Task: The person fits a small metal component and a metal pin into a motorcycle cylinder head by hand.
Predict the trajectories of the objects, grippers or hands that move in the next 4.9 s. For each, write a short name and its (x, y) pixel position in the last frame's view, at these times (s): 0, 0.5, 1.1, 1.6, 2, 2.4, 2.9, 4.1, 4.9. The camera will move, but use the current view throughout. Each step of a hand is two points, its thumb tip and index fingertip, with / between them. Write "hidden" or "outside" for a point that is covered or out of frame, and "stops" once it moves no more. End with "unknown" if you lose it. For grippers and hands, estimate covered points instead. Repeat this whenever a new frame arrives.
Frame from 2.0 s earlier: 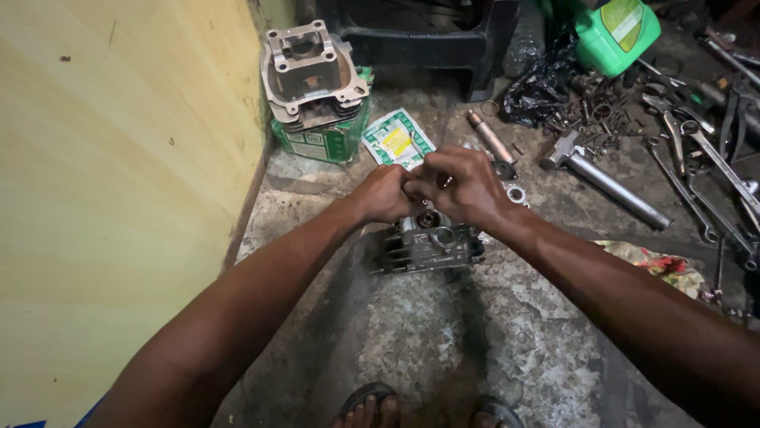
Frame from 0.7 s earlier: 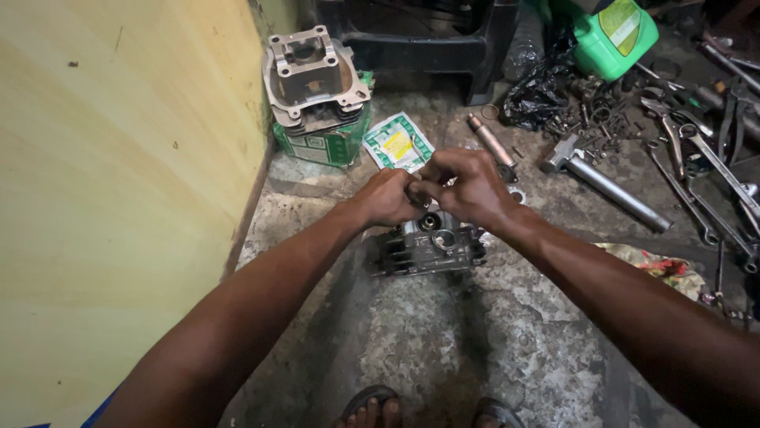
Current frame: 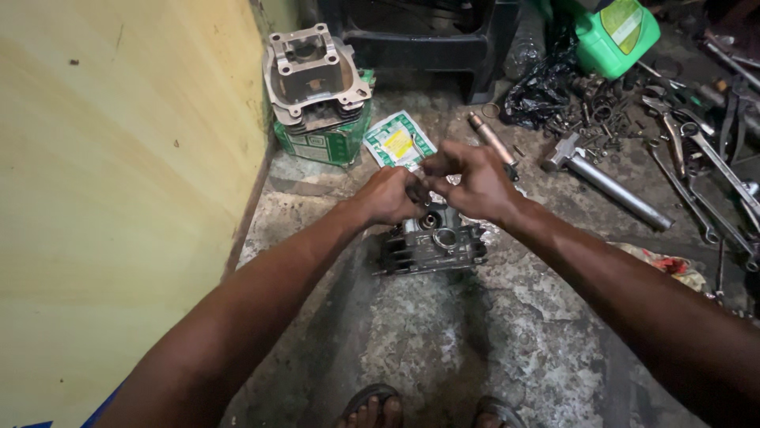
small green-handled screwdriver: hidden hidden hidden hidden (429, 190) (479, 178) (497, 230) hidden (471, 159)
left hand: (420, 213)/(420, 199) (419, 215)/(425, 198) (420, 211)/(419, 202) (424, 211)/(421, 200) (419, 209)/(420, 200) (425, 212)/(422, 203) (430, 210)/(429, 202) (434, 209)/(435, 205) (422, 219)/(435, 194)
right hand: (430, 176)/(427, 167) (431, 177)/(428, 169) (422, 175)/(428, 178) (445, 167)/(461, 173) (432, 176)/(455, 187) (481, 170)/(495, 182) (505, 227)/(513, 230) (497, 257)/(504, 255) (473, 168)/(469, 163)

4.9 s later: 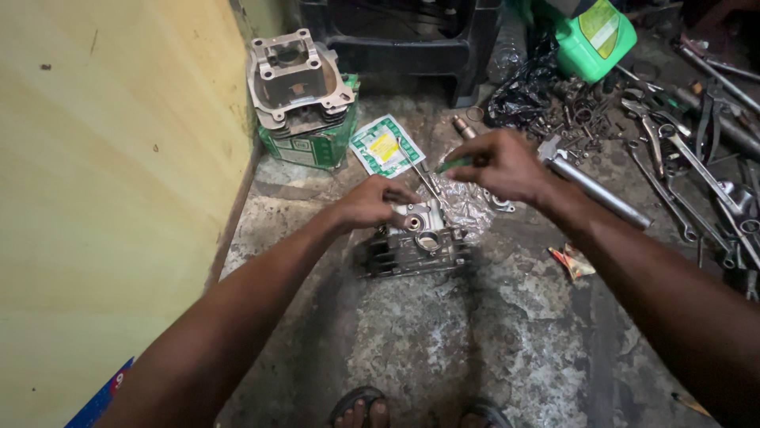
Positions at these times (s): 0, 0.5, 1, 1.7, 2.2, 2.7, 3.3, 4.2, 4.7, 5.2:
finned motorcycle cylinder head with camshaft: (416, 244) (415, 247) (414, 248) (414, 248) (412, 253) (409, 253) (409, 256) (371, 245) (367, 250) (369, 257)
small green-handled screwdriver: (452, 165) (429, 192) hidden hidden hidden hidden hidden (485, 245) stops
left hand: (406, 226)/(419, 201) (405, 229)/(415, 205) (402, 226)/(413, 206) (404, 212)/(419, 202) (454, 230)/(439, 209) (461, 253)/(452, 243) (452, 258)/(411, 184) (408, 201)/(382, 193) (391, 198)/(383, 198) (387, 204)/(383, 200)
right hand: (454, 174)/(451, 169) (432, 200)/(435, 195) (398, 197)/(434, 205) (411, 194)/(440, 207) (483, 237)/(481, 234) (482, 256)/(477, 245) (489, 260)/(488, 251) (505, 214)/(513, 200) (486, 203)/(488, 194) (494, 190)/(493, 166)

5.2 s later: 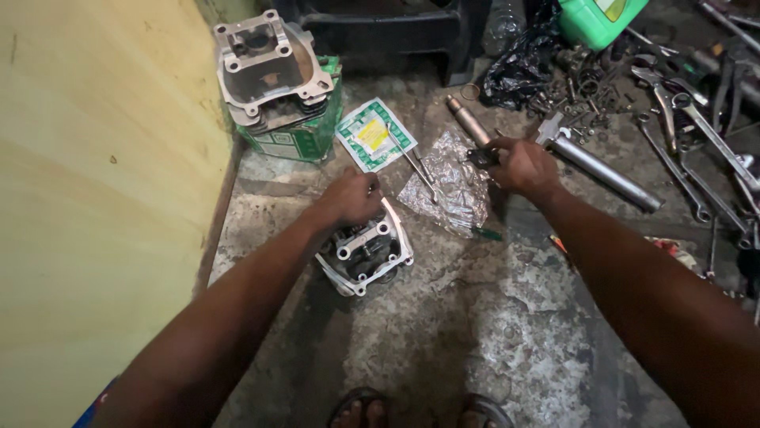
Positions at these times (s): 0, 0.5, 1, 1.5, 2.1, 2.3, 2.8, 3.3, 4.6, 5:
silver flanged intake pipe: hidden hidden (447, 211) (457, 209) (462, 207) (456, 206) (438, 209) hidden (425, 200) (411, 200)
dark oval spacer gasket: (482, 157) (482, 170) (429, 192) (418, 193) (427, 199) (424, 195) (402, 195) (403, 192) (405, 192) hidden
left hand: (377, 195)/(374, 190) (379, 198)/(374, 192) (414, 193)/(422, 175) (406, 184)/(410, 180) (410, 186)/(420, 175) (405, 181)/(416, 176) (379, 175)/(386, 174) (385, 183)/(398, 187) (388, 183)/(392, 194) (390, 191)/(391, 189)
right hand: (492, 175)/(491, 149) (480, 173)/(493, 170) (433, 179)/(430, 201) (432, 182)/(425, 199) (434, 194)/(427, 198) (429, 194)/(423, 200) (411, 205)/(408, 206) (406, 215)/(402, 211) (412, 193)/(408, 192) (405, 211)/(399, 201)

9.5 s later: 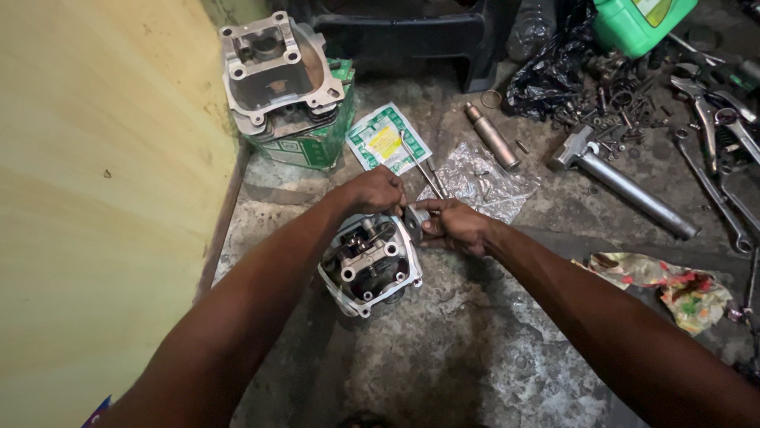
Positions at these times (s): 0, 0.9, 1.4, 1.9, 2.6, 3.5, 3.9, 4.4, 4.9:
silver flanged intake pipe: (418, 220) (425, 211) (435, 202) (441, 203) (449, 211) (459, 205) (452, 215) (444, 209) (437, 201)
dark oval spacer gasket: (410, 224) (411, 212) (415, 208) (414, 211) (421, 216) (418, 201) (420, 207) (417, 203) (411, 208)
left hand: (395, 196)/(400, 206) (400, 199)/(409, 197) (397, 200)/(409, 193) (398, 206)/(408, 195) (404, 212)/(410, 202) (407, 202)/(407, 196) (409, 203)/(405, 198) (414, 207)/(418, 189) (400, 196)/(407, 194)
right hand: (426, 223)/(413, 207) (417, 233)/(417, 204) (430, 226)/(423, 197) (433, 217)/(422, 205) (433, 216)/(427, 204) (464, 176)/(437, 192) (437, 201)/(426, 199) (431, 209)/(425, 194) (417, 221)/(413, 199)

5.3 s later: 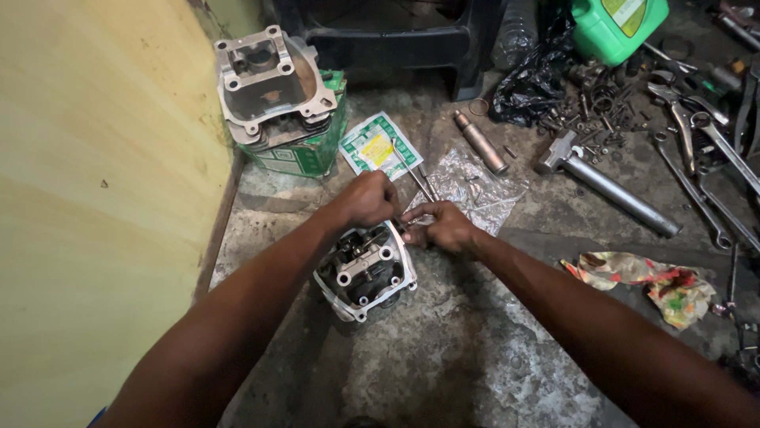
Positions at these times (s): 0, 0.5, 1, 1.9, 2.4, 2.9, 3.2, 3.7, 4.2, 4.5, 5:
silver flanged intake pipe: (423, 220) hidden hidden (415, 216) (405, 224) (404, 222) stops
right hand: (405, 237)/(402, 223) (409, 235)/(399, 230) (413, 239)/(401, 232) (427, 225)/(405, 210) (410, 236)/(397, 214) (406, 235)/(396, 212) (403, 236)/(393, 215) (400, 232)/(393, 215) (400, 230)/(393, 215) (397, 230)/(394, 216) (397, 229)/(403, 207)

